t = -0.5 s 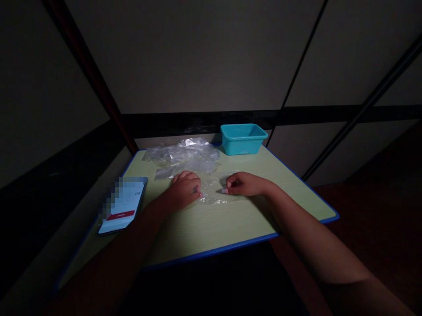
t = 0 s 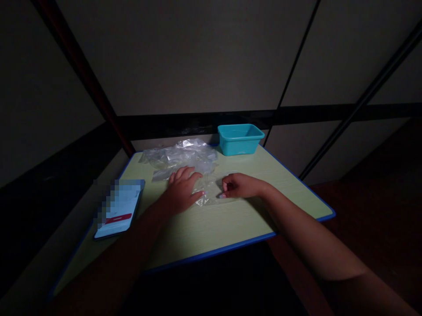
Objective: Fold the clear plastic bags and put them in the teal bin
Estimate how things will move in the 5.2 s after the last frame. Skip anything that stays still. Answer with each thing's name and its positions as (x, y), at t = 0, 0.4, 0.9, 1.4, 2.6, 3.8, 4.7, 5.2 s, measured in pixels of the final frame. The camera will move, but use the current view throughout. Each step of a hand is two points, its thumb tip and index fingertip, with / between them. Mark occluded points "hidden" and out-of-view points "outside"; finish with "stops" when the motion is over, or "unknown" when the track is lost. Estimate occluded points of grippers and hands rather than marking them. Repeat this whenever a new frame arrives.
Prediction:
left hand: (203, 193)/(202, 178) (211, 198)/(208, 177) (209, 195)/(208, 178) unknown
right hand: (222, 198)/(228, 195) (221, 198)/(216, 171) (215, 202)/(209, 173) (224, 207)/(216, 173) (230, 205)/(220, 173) (227, 208)/(217, 176) (226, 193)/(222, 167) (226, 179)/(225, 166)

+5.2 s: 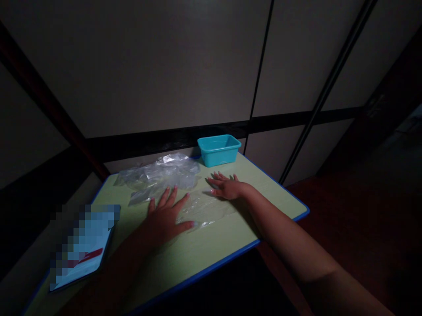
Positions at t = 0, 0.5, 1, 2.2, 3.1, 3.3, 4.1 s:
clear plastic bag: (200, 211) (193, 214) stops
left hand: (193, 223)/(188, 195) (175, 201)/(167, 185) (167, 197)/(161, 189) (170, 202)/(162, 193) (169, 202)/(160, 199) (169, 203)/(160, 202) (170, 200)/(159, 196)
right hand: (208, 192)/(207, 178) (210, 187)/(207, 179) (213, 180)/(213, 173) (215, 180)/(218, 179) (216, 185)/(218, 182) stops

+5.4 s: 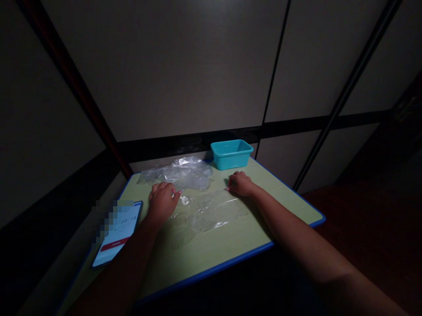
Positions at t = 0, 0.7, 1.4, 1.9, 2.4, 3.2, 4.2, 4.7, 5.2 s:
left hand: (179, 192)/(175, 195) (180, 189)/(176, 188) (203, 207)/(198, 179) (140, 176)/(155, 162) (137, 175)/(172, 168) (149, 174)/(152, 192) (140, 176)/(146, 203) (138, 178)/(146, 204) (142, 175)/(153, 194)
right hand: (227, 189)/(230, 185) (229, 185)/(229, 183) (227, 184)/(230, 183) (231, 169)/(235, 162) (230, 170)/(232, 166) (229, 174)/(230, 171) (228, 176)/(229, 173) stops

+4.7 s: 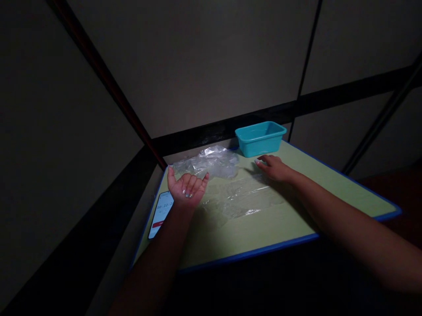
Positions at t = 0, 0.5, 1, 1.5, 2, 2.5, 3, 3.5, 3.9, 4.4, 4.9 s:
left hand: (171, 168)/(180, 191) (174, 165)/(186, 182) (176, 166)/(184, 184) (178, 165)/(188, 183) (180, 164)/(189, 181) (221, 181)/(214, 188) (220, 223)/(231, 212) (219, 222)/(234, 211) (219, 215)/(232, 212) (226, 211)/(237, 208) (236, 219)/(248, 214)
right hand: (256, 162)/(257, 161) (254, 164)/(257, 161) (253, 165)/(256, 161) (253, 165)/(256, 162) (253, 166)/(256, 163) stops

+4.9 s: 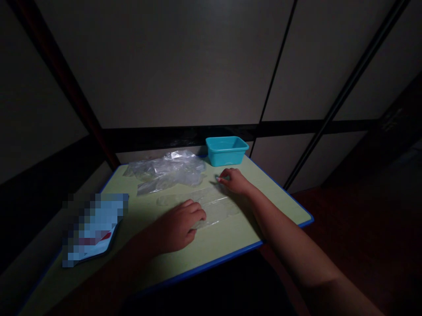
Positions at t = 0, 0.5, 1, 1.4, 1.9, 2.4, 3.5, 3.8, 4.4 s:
left hand: (192, 232)/(206, 225) (189, 223)/(201, 228) (189, 220)/(202, 225) (198, 213)/(204, 211) (198, 222)/(198, 227) (195, 224)/(200, 227) (189, 287)/(210, 232) (197, 275)/(213, 226) (206, 257)/(215, 220)

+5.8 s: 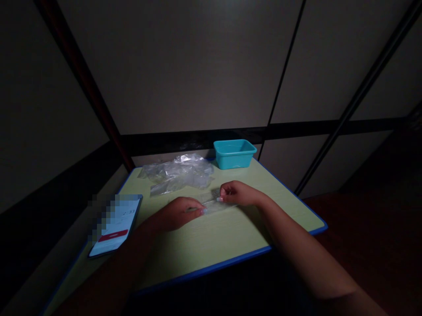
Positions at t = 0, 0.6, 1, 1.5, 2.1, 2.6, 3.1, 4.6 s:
left hand: (204, 212)/(206, 212) (196, 206)/(201, 195) (192, 205)/(191, 206) (191, 201)/(188, 204) (187, 199)/(184, 203) (187, 199)/(184, 202) (186, 197)/(182, 201) (185, 196)/(181, 201)
right hand: (220, 201)/(224, 201) (223, 193)/(227, 197) (222, 193)/(226, 196) (227, 190)/(230, 192) (225, 185)/(227, 187) (228, 186)/(229, 188) (228, 185)/(229, 186) (231, 184)/(227, 180)

